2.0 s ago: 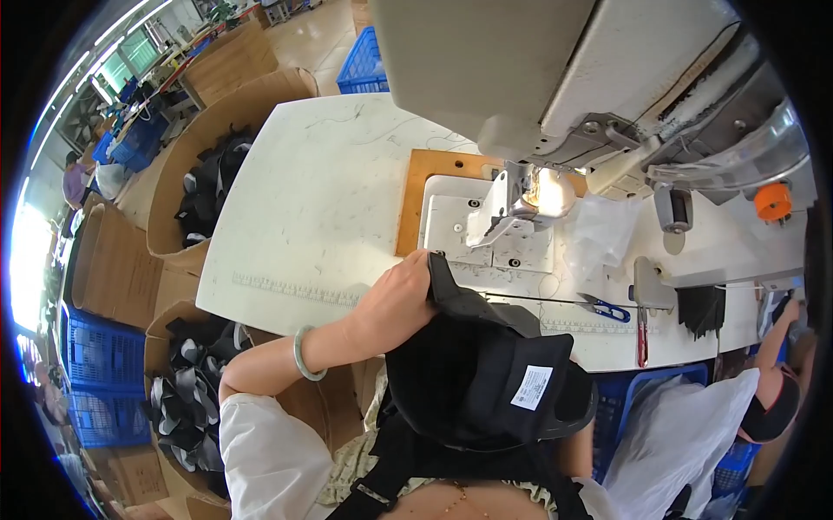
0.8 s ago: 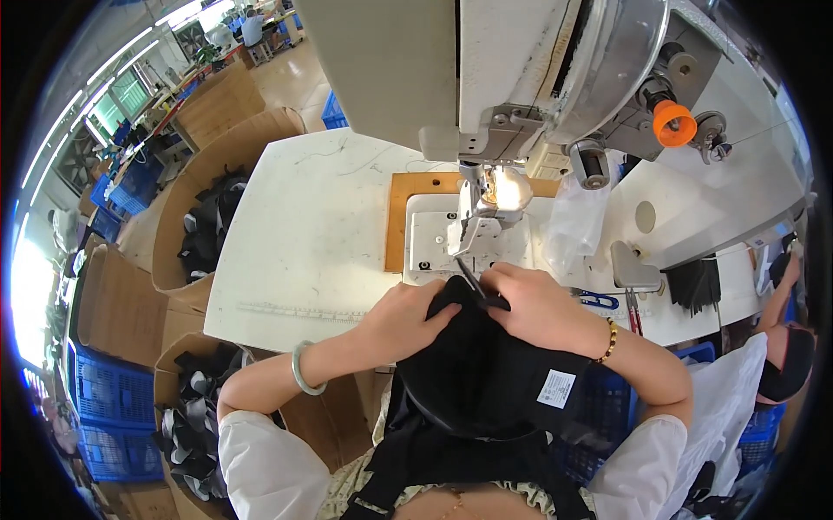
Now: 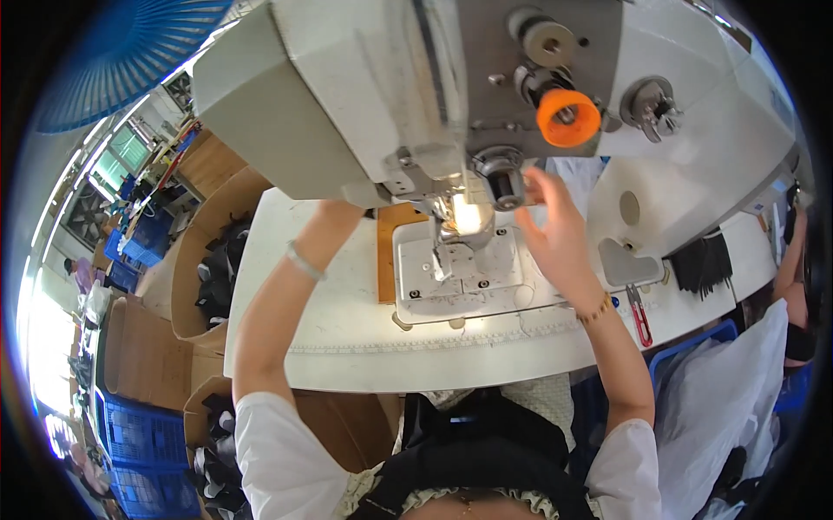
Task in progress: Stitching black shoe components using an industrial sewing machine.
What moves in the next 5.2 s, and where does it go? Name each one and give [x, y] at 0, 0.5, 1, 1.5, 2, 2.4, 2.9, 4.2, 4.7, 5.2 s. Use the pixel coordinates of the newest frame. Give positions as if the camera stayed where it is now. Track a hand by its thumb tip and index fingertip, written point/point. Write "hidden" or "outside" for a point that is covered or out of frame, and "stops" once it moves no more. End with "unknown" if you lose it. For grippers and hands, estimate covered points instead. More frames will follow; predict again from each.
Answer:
black shoe upper with white label: hidden hidden [421, 227] [428, 227] [432, 236] [447, 233] [443, 233] [461, 246] stops
left hand: [346, 160]/[346, 145] [418, 168]/[424, 154] [408, 210]/[414, 188] [409, 228]/[416, 209] [401, 234]/[414, 219] [410, 241]/[423, 218] [404, 249]/[419, 211] [420, 253]/[432, 221] stops
right hand: [517, 209]/[527, 181] [481, 181]/[491, 156] [504, 207]/[491, 187] [507, 209]/[485, 198] [502, 213]/[490, 201] [502, 216]/[490, 207] [510, 230]/[490, 221] [523, 248]/[516, 245] [523, 248]/[518, 245] [524, 245]/[509, 238]

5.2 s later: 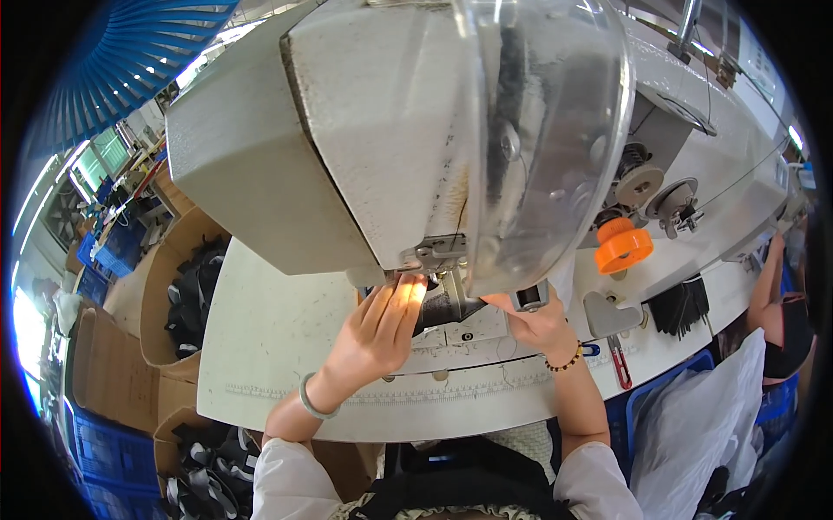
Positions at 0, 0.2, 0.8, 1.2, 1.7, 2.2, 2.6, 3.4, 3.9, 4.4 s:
black shoe upper with white label: [442, 307] [443, 309] [437, 302] [435, 298] [425, 301] [412, 298] [411, 296] [411, 297] [409, 298] hidden
left hand: [401, 310]/[413, 286] [399, 309]/[411, 285] [402, 300]/[411, 286] [394, 294]/[410, 280] [391, 297]/[416, 287] [397, 284]/[405, 278] [402, 285]/[408, 275] [387, 289]/[404, 275] [388, 285]/[400, 276] [382, 243]/[382, 225]
right hand: [507, 304]/[493, 298] [506, 302]/[492, 297] [504, 295]/[492, 289] [493, 291]/[494, 268] [495, 292]/[492, 280] [498, 284]/[490, 265] [498, 282]/[486, 267] [495, 284]/[482, 263] [490, 271]/[499, 244] [451, 244]/[460, 223]

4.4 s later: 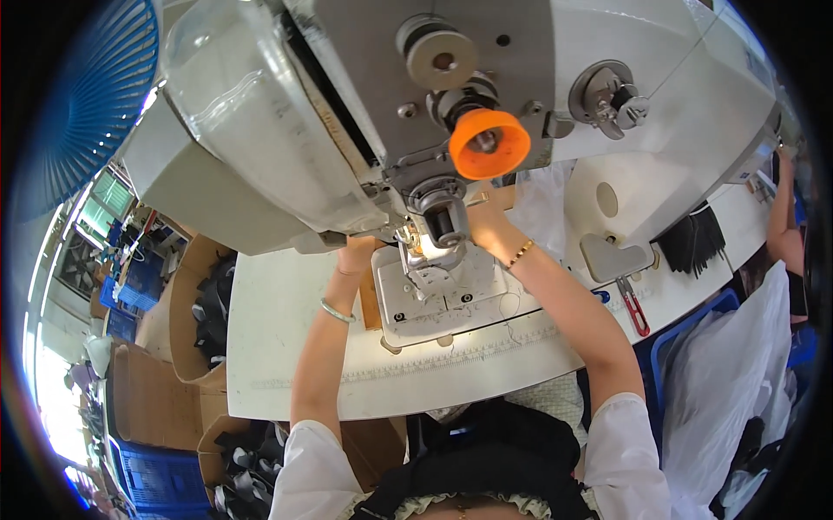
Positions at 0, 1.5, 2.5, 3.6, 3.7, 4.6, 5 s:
black shoe upper with white label: hidden [410, 253] [421, 256] [424, 266] [424, 267] [426, 274] [428, 275]
left hand: [371, 221]/[368, 204] [373, 255]/[380, 245] [376, 265]/[392, 251] [391, 276]/[399, 254] [389, 276]/[402, 255] [390, 275]/[403, 270] [397, 275]/[406, 269]
right hand: [433, 208]/[438, 186] [470, 234]/[465, 219] [482, 230]/[469, 219] [479, 240]/[469, 231] [476, 243]/[465, 235] [470, 241]/[466, 236] [470, 239]/[464, 231]

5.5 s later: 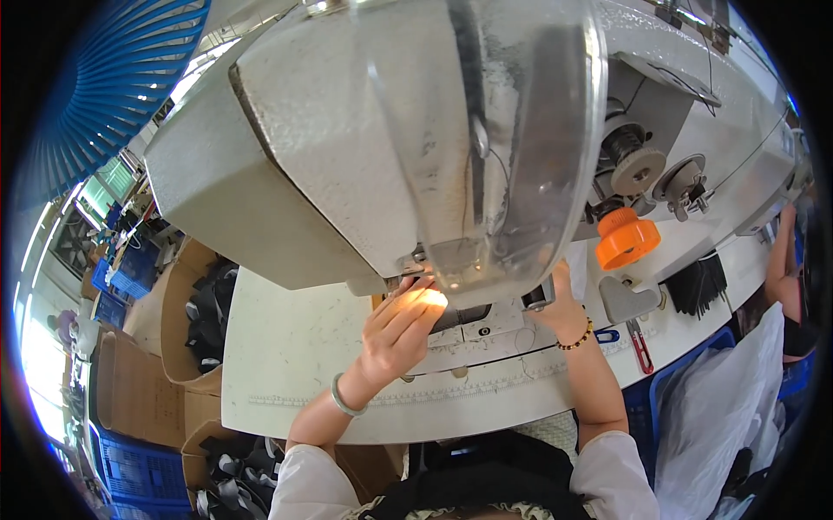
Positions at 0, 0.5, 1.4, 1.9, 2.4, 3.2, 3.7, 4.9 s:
black shoe upper with white label: [461, 313] [460, 304] [460, 298] [458, 300] [455, 296] [450, 295] [422, 289] [441, 278]
left hand: [424, 304]/[438, 300] [420, 304]/[436, 297] [416, 305]/[434, 294] [416, 306]/[436, 292] [412, 300]/[431, 290] [412, 296]/[431, 285] [411, 301]/[433, 289] [408, 289]/[420, 278]
right hand: [499, 277]/[498, 270] [495, 275]/[496, 266] [500, 271]/[496, 259] [500, 271]/[492, 256] [498, 270]/[495, 257] [501, 280]/[503, 257] [491, 292]/[494, 270] [486, 287]/[482, 267]

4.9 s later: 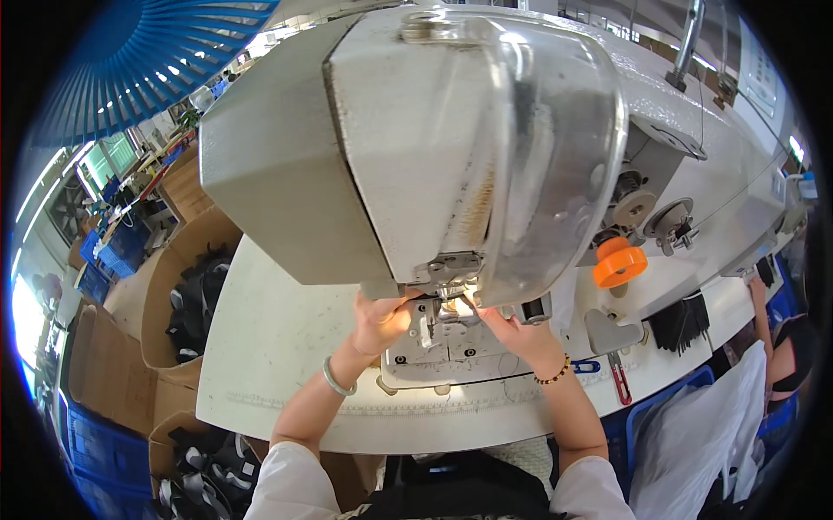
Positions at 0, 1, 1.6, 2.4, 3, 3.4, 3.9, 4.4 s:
black shoe upper with white label: [437, 295] [417, 294] [306, 334] [422, 446] [424, 443] [421, 439] [415, 447] [414, 438]
blue thread snips: [584, 367] [584, 367] [584, 367] [498, 399] [491, 366] [492, 382] [466, 415] [431, 393]
left hand: [403, 302]/[416, 293] [409, 301]/[416, 287] [252, 287]/[246, 284] [437, 367]/[393, 369] [434, 365]/[420, 378] [432, 359]/[422, 370] [392, 411]/[361, 400] [389, 396]/[367, 387]
right hand: [480, 308]/[478, 287] [477, 304]/[476, 285] [542, 384]/[546, 373] [497, 396]/[495, 365] [488, 377]/[487, 350] [476, 392]/[481, 362] [461, 423]/[453, 408] [431, 393]/[437, 369]

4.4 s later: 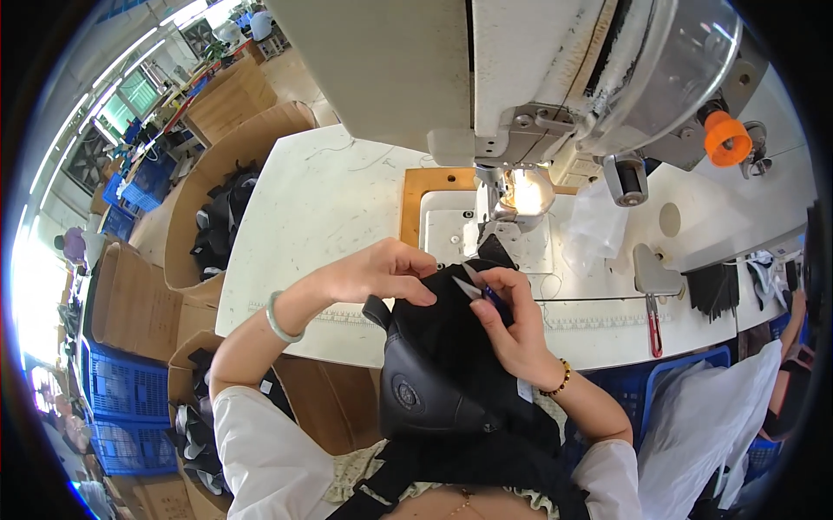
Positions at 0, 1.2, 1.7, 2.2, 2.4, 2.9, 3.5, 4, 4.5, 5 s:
black shoe upper with white label: [449, 354] [449, 341] [337, 286] hidden hidden hidden hidden hidden hidden hidden
blue thread snips: [484, 294] [489, 272] [622, 312] [620, 290] [618, 299] stops
black shoe upper with white lining: hidden hidden hidden hidden [241, 482] [223, 478] [152, 333] [325, 279] [304, 275] [379, 317]
left hand: [427, 303]/[404, 292] [423, 287]/[458, 282] [260, 258]/[274, 251] [218, 337]/[219, 332] [246, 426]/[246, 428] [264, 502]/[268, 496] [168, 397]/[164, 385] [265, 275]/[265, 269] [365, 310]/[368, 275] [377, 317]/[368, 281]
right hand: [473, 302]/[482, 277] [479, 287]/[489, 266] [632, 319]/[638, 296] [609, 288]/[621, 274] [604, 289]/[627, 280] [576, 285]/[583, 274] [420, 320]/[407, 295] [408, 312]/[398, 250] [394, 311]/[383, 277] [424, 349]/[422, 302]

